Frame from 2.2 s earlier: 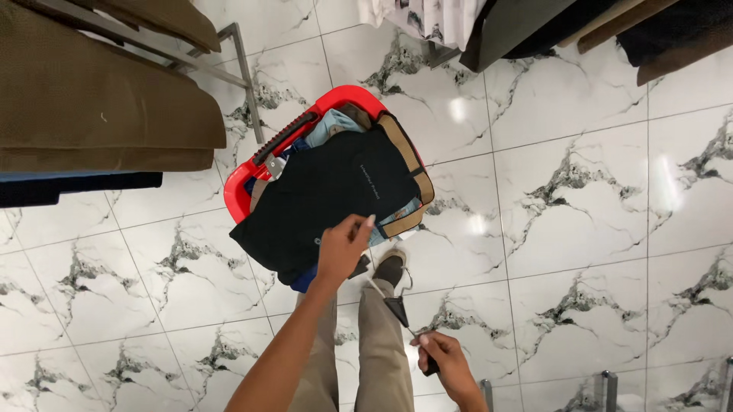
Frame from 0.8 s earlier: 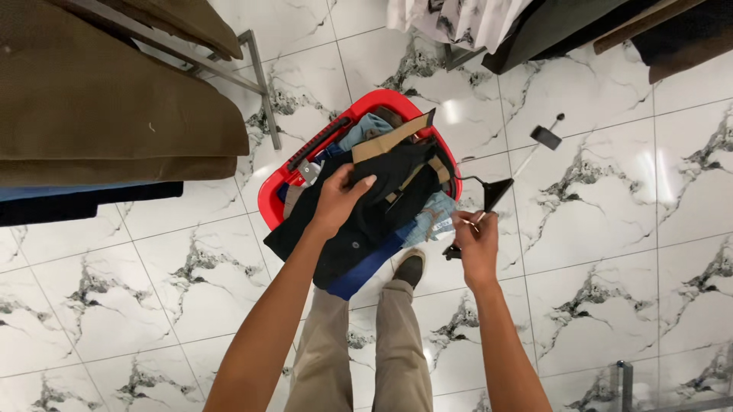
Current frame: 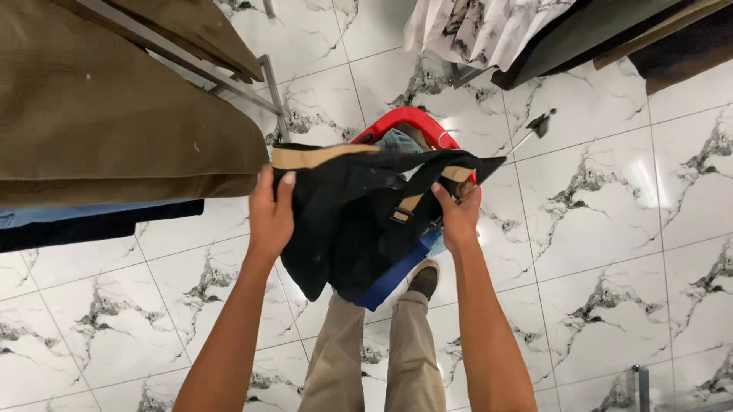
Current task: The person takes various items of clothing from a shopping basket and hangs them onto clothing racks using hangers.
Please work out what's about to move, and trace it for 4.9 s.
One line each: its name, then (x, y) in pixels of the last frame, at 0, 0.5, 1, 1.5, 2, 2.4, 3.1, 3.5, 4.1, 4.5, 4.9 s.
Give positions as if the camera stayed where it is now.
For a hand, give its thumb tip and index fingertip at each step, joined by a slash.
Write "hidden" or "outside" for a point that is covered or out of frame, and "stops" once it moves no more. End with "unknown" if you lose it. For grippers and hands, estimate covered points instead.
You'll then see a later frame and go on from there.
black shorts with tan belt: (361, 212) (379, 276) (422, 324) (392, 230) (392, 230) (392, 230) (396, 226) (384, 226) (390, 233) (390, 226) (392, 226)
black and metal clip hanger: (487, 168) (521, 244) (535, 248) (520, 207) (409, 224) (396, 242) (406, 145) (375, 166) (385, 169) stops
left hand: (285, 173)/(291, 170) (265, 300)/(272, 285) (315, 336)/(310, 310) (319, 312)/(311, 297) (322, 296)/(319, 284) (312, 254)/(311, 245) (342, 179)/(333, 162) (329, 197)/(328, 201) (336, 207)/(337, 208) (336, 197)/(341, 202) (349, 198)/(351, 199)
right hand: (431, 185)/(455, 171) (481, 292)/(496, 281) (516, 303)/(543, 301) (512, 241)/(530, 245) (435, 236)/(441, 232) (420, 243)/(425, 242) (402, 190)/(417, 181) (351, 209)/(369, 199) (364, 207)/(379, 201) stops

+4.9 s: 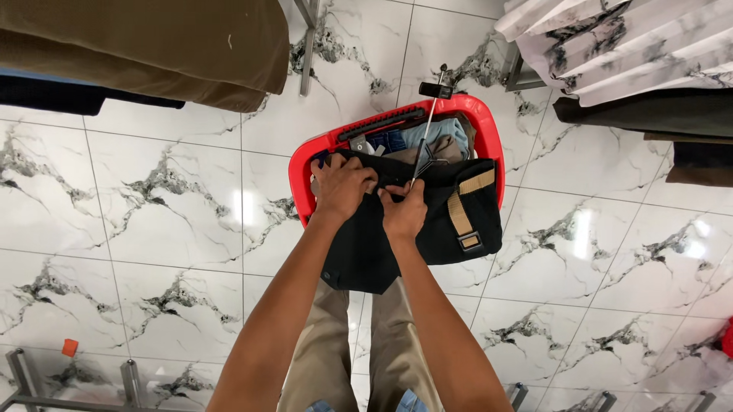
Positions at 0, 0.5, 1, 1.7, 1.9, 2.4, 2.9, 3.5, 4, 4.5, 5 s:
black shorts with tan belt: (401, 220) (397, 220) (395, 218) (402, 223) (402, 223) (402, 223) (402, 223) (392, 223) (382, 229) stops
black and metal clip hanger: (421, 158) (452, 166) (420, 181) (409, 200) (408, 201) (411, 195) (443, 172) (447, 172) (421, 176) stops
left hand: (372, 176)/(372, 176) (361, 174)/(344, 143) (342, 143)/(335, 137) (373, 199)/(364, 171) (358, 203)/(350, 189) (357, 203)/(350, 185) (386, 169)/(382, 132) (352, 176)/(354, 167) (342, 187)/(349, 173) (343, 187)/(349, 181) (345, 183)/(349, 171)
right hand: (384, 191)/(403, 191) (418, 200)/(432, 199) (436, 206)/(428, 207) (471, 209)/(474, 190) (470, 204)/(471, 192) (480, 203)/(481, 189) (382, 165)/(385, 144) (384, 171)/(389, 146) (362, 182)/(360, 162) (360, 193)/(359, 172) (361, 184)/(358, 164)

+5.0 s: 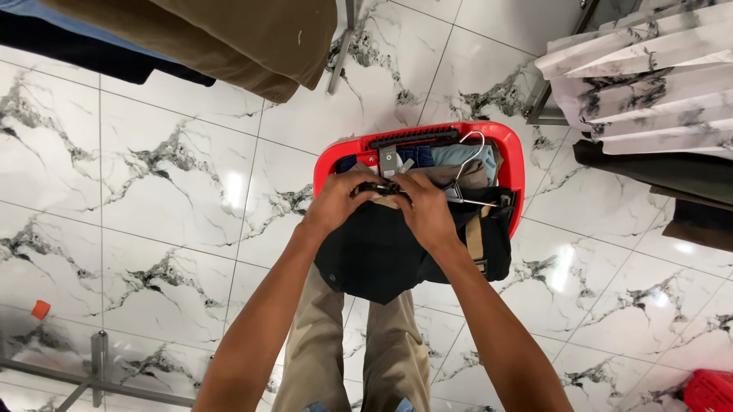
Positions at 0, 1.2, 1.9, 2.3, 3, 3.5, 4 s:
black shorts with tan belt: (403, 240) (416, 236) (450, 241) stops
black and metal clip hanger: (450, 193) (446, 179) (459, 175) (456, 173) (460, 178) (458, 180) (454, 180)
left hand: (377, 191)/(383, 180) (473, 184)/(477, 168) (540, 191)/(529, 186) (536, 186)/(526, 178) (536, 190)/(529, 184) (534, 195)/(526, 189) (529, 194)/(521, 188)
right hand: (392, 194)/(393, 174) (503, 205)/(506, 197) (522, 213)/(516, 216) (522, 212)/(517, 220) (529, 210)/(522, 204) (538, 222)/(556, 207) (514, 227)/(519, 223)

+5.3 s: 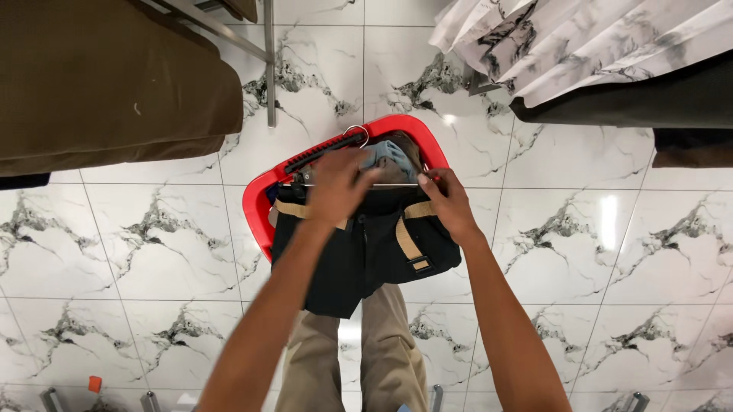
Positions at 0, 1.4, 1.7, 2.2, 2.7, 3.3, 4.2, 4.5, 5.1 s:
black shorts with tan belt: (364, 243) (322, 308) (222, 369) outside outside outside outside outside outside
black and metal clip hanger: (357, 180) (261, 350) outside outside outside outside hidden hidden hidden
left hand: (381, 172)/(372, 155) (224, 383)/(224, 375) outside outside outside outside unknown
right hand: (419, 173)/(425, 171) (324, 345)/(331, 334) outside/(159, 401) outside outside unknown

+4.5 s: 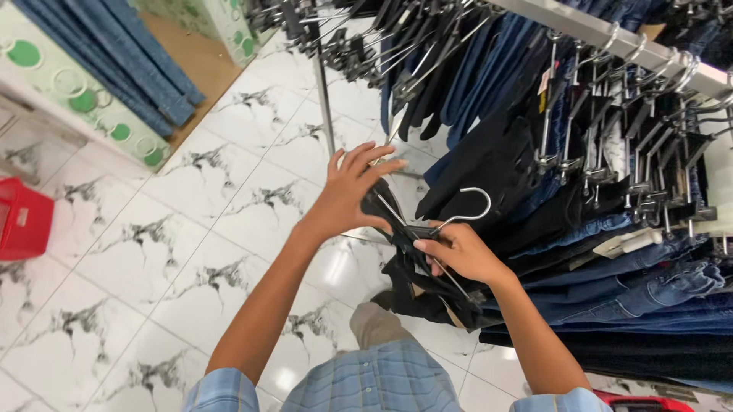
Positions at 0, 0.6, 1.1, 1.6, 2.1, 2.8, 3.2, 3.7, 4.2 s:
black shorts with tan belt: (418, 269) (437, 214) (468, 181) (465, 167) (477, 156) (477, 156) (477, 156) (476, 167) (463, 184)
black and metal clip hanger: (421, 235) (459, 182) (500, 117) (528, 102) (526, 87) stops
left hand: (398, 237)/(404, 162) (440, 154)/(443, 137) (491, 75)/(489, 53) (502, 71)/(513, 33) (518, 75)/(541, 35) (453, 143)/(461, 131) (436, 170)/(452, 164) (473, 191)/(472, 181) (425, 220)/(431, 209)
right hand: (418, 243)/(423, 255) (459, 189)/(469, 204) (491, 111)/(499, 131) (520, 101)/(539, 109) (493, 121)/(526, 117) (465, 242)/(468, 229) (445, 255)/(448, 253) (441, 220)/(471, 239) (431, 236)/(434, 239)

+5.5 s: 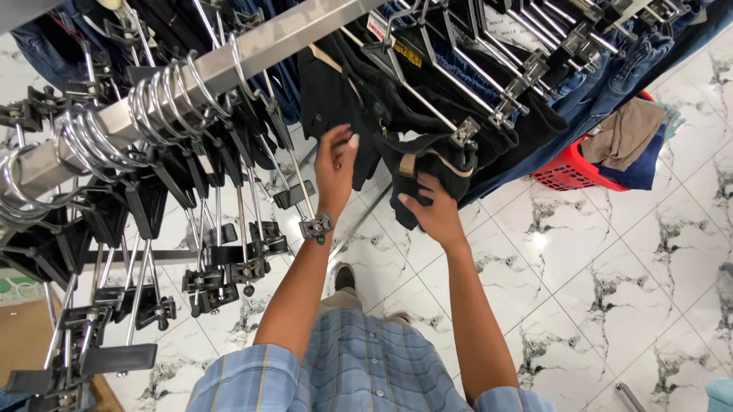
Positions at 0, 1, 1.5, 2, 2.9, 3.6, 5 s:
black shorts with tan belt: (384, 143) (409, 153) (392, 146) (394, 162) (394, 162) (394, 162) hidden
black and metal clip hanger: (275, 124) (275, 124) (275, 124) (275, 124) (276, 120) (358, 136) (607, 267)
left hand: (354, 140)/(346, 128) (373, 169)/(373, 166) (369, 160)/(372, 157) (347, 218)/(340, 207) (297, 261)/(290, 246) (296, 216)/(307, 210) (592, 207)/(590, 203)
right hand: (402, 193)/(421, 172) (385, 162)/(392, 166) (396, 175)/(403, 179) (372, 214)/(371, 221) (262, 135)/(270, 95) (352, 153)/(356, 116) (684, 286)/(672, 305)

